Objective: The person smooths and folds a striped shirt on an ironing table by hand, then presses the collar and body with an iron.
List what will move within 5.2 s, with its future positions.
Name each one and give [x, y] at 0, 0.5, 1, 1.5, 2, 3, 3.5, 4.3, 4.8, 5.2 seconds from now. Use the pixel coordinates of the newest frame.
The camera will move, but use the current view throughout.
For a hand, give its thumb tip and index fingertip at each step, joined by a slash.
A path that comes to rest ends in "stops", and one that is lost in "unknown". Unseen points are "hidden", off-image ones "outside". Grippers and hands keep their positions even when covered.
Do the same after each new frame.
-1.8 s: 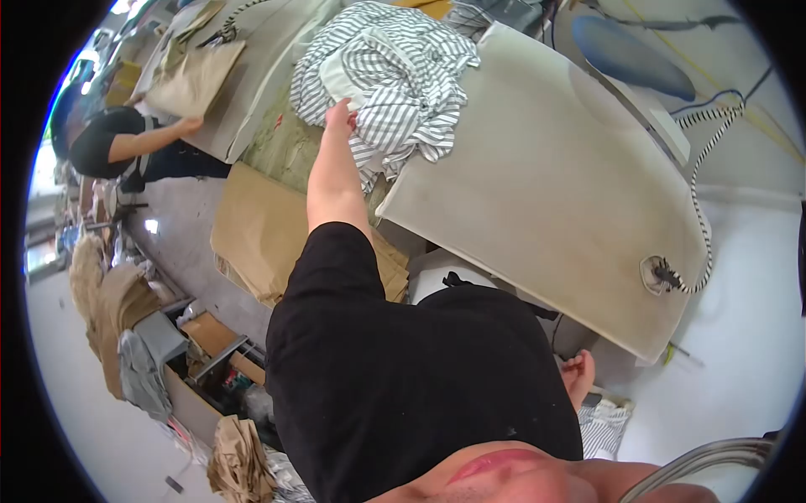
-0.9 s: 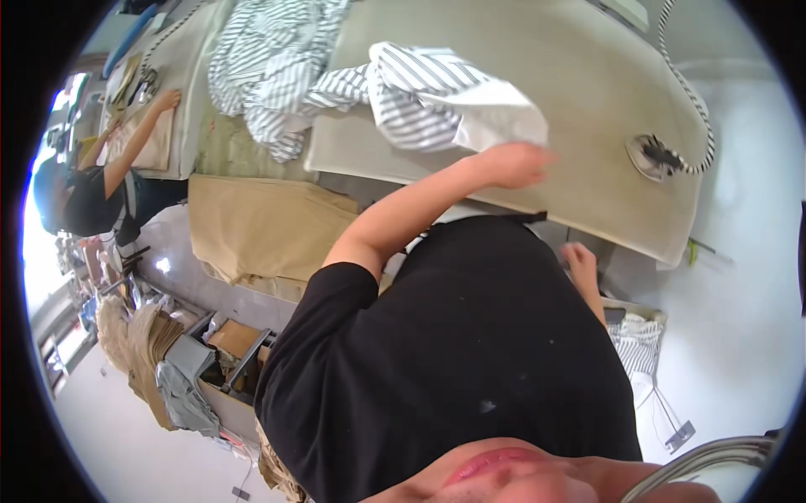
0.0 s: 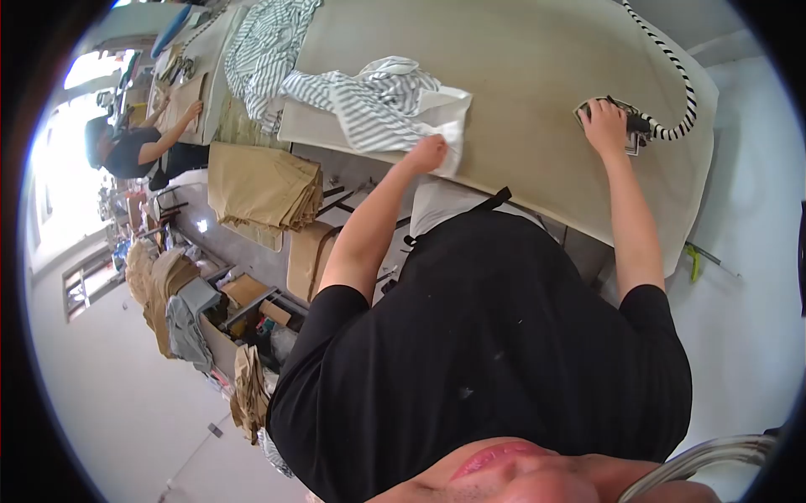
striped shirt with white collar: [387, 111] [489, 153] [478, 144] [369, 95] [397, 104] [342, 82] [448, 117] [318, 111] [477, 130] [494, 136]
steam iron with striped hose: [613, 126] [628, 139] stops
left hand: [445, 148]/[442, 148] [484, 118]/[478, 101] [488, 112]/[483, 116] [296, 102]/[297, 93] [359, 127]/[347, 112] [217, 2]/outside [400, 75]/[403, 74] [209, 98]/[223, 83] [496, 97]/[492, 87] [535, 95]/[536, 76]
right hand: [583, 110]/[592, 103] [570, 175]/[587, 168] [541, 163]/[548, 152] [570, 74]/[567, 67] [508, 168]/[513, 175] [478, 123]/[471, 115] [480, 126]/[495, 107] [380, 119]/[381, 105] [543, 155]/[542, 160] [537, 172]/[534, 182]

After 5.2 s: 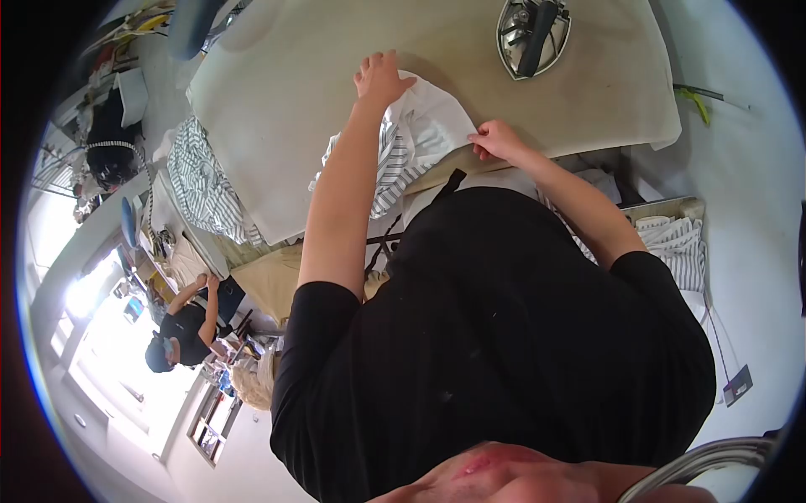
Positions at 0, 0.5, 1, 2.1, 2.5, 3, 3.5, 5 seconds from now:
striped shirt with white collar: [403, 141] [401, 130] [385, 132] [387, 126] [395, 130] [394, 132] [389, 127] [393, 100]
steam iron with striped hose: [533, 35] [533, 35] [533, 35] [482, 115] [475, 117] [453, 95] [491, 44] [510, 47]
left hand: [407, 73]/[393, 54] [407, 59]/[403, 53] [469, 149]/[469, 120] [355, 79]/[344, 71] [406, 50]/[399, 45] [413, 43]/[407, 41] [414, 120]/[407, 86] [457, 118]/[461, 90]
right hand: [468, 137]/[474, 146] [470, 126]/[477, 137] [476, 128]/[481, 136] [456, 138]/[476, 108] [443, 138]/[461, 114] [416, 94]/[435, 87] [477, 23]/[483, 6] [465, 134]/[473, 137]

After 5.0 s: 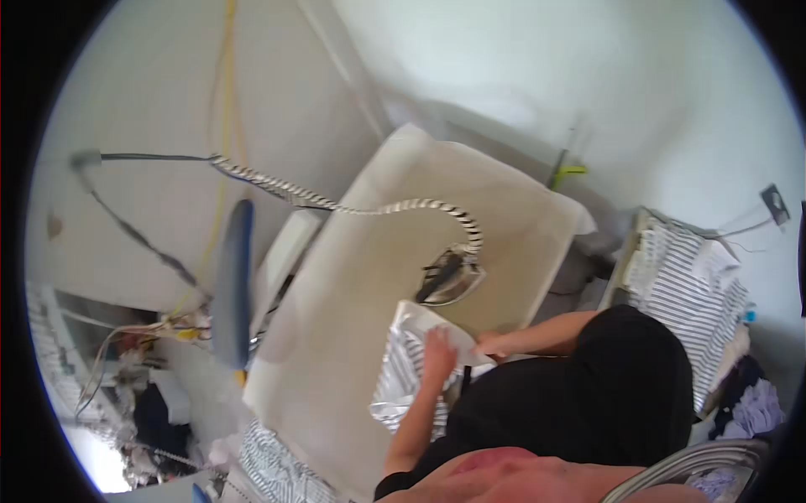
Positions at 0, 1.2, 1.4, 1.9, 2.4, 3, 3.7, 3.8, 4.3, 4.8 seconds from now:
striped shirt with white collar: [409, 361] [426, 372] [424, 372] [428, 367] [426, 369] [426, 393] [437, 374] [437, 374] [431, 379] [428, 385]
steam iron with striped hose: [450, 278] [462, 321] [469, 326] [449, 322] [437, 277] [448, 273] [448, 273] [448, 273] [442, 278] [453, 314]
left hand: [455, 346]/[445, 327] [404, 340]/[390, 336] [402, 313]/[394, 312] [409, 309]/[401, 303] [412, 327]/[387, 321] [397, 377]/[413, 378] [400, 321]/[397, 322] [411, 318]/[396, 313] [490, 347]/[470, 329] [507, 362]/[492, 341]
right hand: [469, 352]/[476, 350] [443, 336]/[453, 313] [448, 344]/[454, 317] [424, 333]/[434, 319] [422, 275]/[417, 264] [453, 362]/[459, 360] [493, 369]/[495, 372] [495, 368]/[497, 370] [431, 292]/[418, 276] [441, 332]/[437, 315]

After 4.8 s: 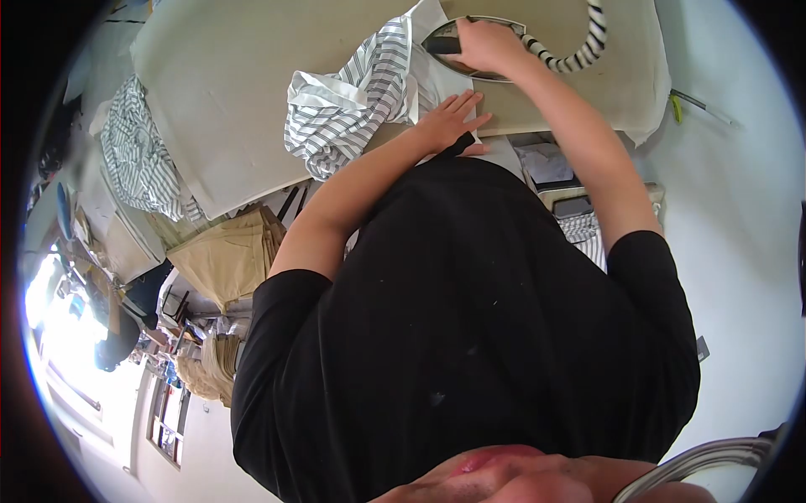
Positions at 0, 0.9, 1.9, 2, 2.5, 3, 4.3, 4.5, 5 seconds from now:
striped shirt with white collar: [368, 93] [394, 95] [395, 97] [395, 94] [390, 89] [391, 85] [382, 91] [371, 81] [370, 83]
steam iron with striped hose: [476, 48] [500, 71] [518, 42] [507, 41] [465, 48] [473, 30] [441, 6] [443, 5] [451, 14]
left hand: [484, 150]/[487, 113] [429, 6]/[417, 1] [418, 25]/[400, 15] [419, 18]/[403, 7] outside [400, 15]/[387, 17] [396, 16]/[385, 9] [447, 59]/[436, 43] [450, 80]/[441, 56]
right hand: [452, 53]/[465, 33] [487, 65]/[509, 47] [525, 28]/[529, 24] [510, 30]/[514, 25] [449, 40]/[460, 28] [457, 23]/[469, 10] outside outside outside

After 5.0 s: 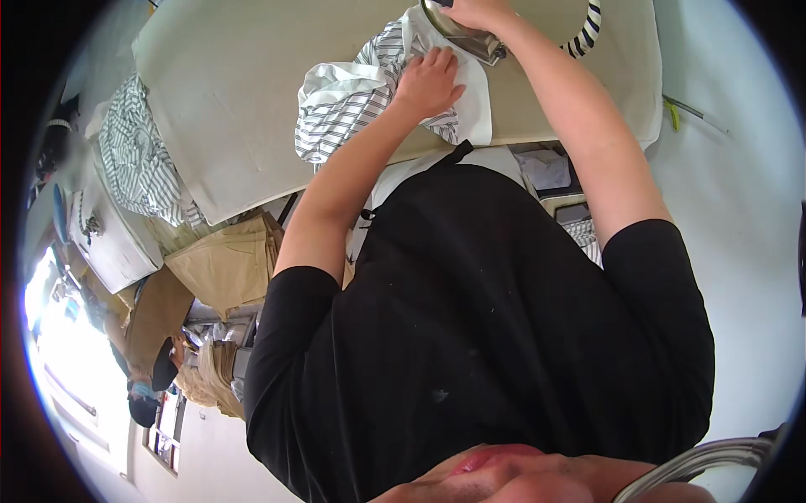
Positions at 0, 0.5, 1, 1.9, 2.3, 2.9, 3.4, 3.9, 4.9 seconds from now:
striped shirt with white collar: [384, 91] [381, 88] [385, 85] [393, 86] [406, 89] [370, 107] [354, 108] [350, 126] [354, 290]
steam iron with striped hose: [466, 24] [466, 45] [466, 67] [505, 100] [558, 63] [572, 66] stops
left hand: [463, 90]/[455, 65] [452, 118]/[448, 101] [433, 135]/[443, 121] [443, 142]/[449, 131] [431, 5]/outside [318, 126]/[324, 115] [381, 124]/[386, 113] [388, 137]/[393, 124] [168, 290]/[192, 277]
right hand: [459, 4]/[464, 2] [452, 26]/[457, 21] [454, 58]/[457, 57] [504, 109]/[491, 94] [556, 50]/[562, 28] [453, 115]/[463, 115] [516, 160]/[519, 162] [447, 165]/[464, 120] [632, 210]/[561, 167]

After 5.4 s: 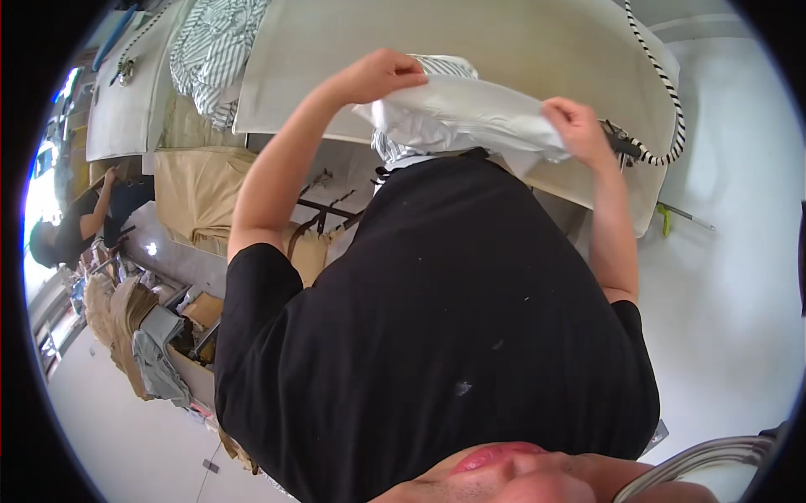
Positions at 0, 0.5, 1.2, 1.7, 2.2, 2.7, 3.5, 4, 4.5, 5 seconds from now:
striped shirt with white collar: [453, 116] [446, 115] [446, 115] [452, 113] [454, 115] [453, 118] [459, 118] [460, 115] [454, 109] [472, 101]
left hand: [422, 79]/[421, 79] [442, 99]/[439, 109] [442, 136]/[431, 138] [443, 134]/[434, 133] [452, 135]/[448, 132] [457, 146]/[453, 144] [446, 128]/[441, 132] [441, 137]/[445, 128] [378, 101]/[393, 80] [351, 77]/[357, 65]
right hand: [545, 111]/[542, 111] [472, 113]/[472, 117] [474, 142]/[475, 139] [479, 136]/[483, 131] [481, 143]/[485, 142] [481, 147]/[482, 145] [489, 142]/[491, 143] [497, 140]/[495, 133] [532, 110]/[532, 98] [569, 110]/[570, 98]

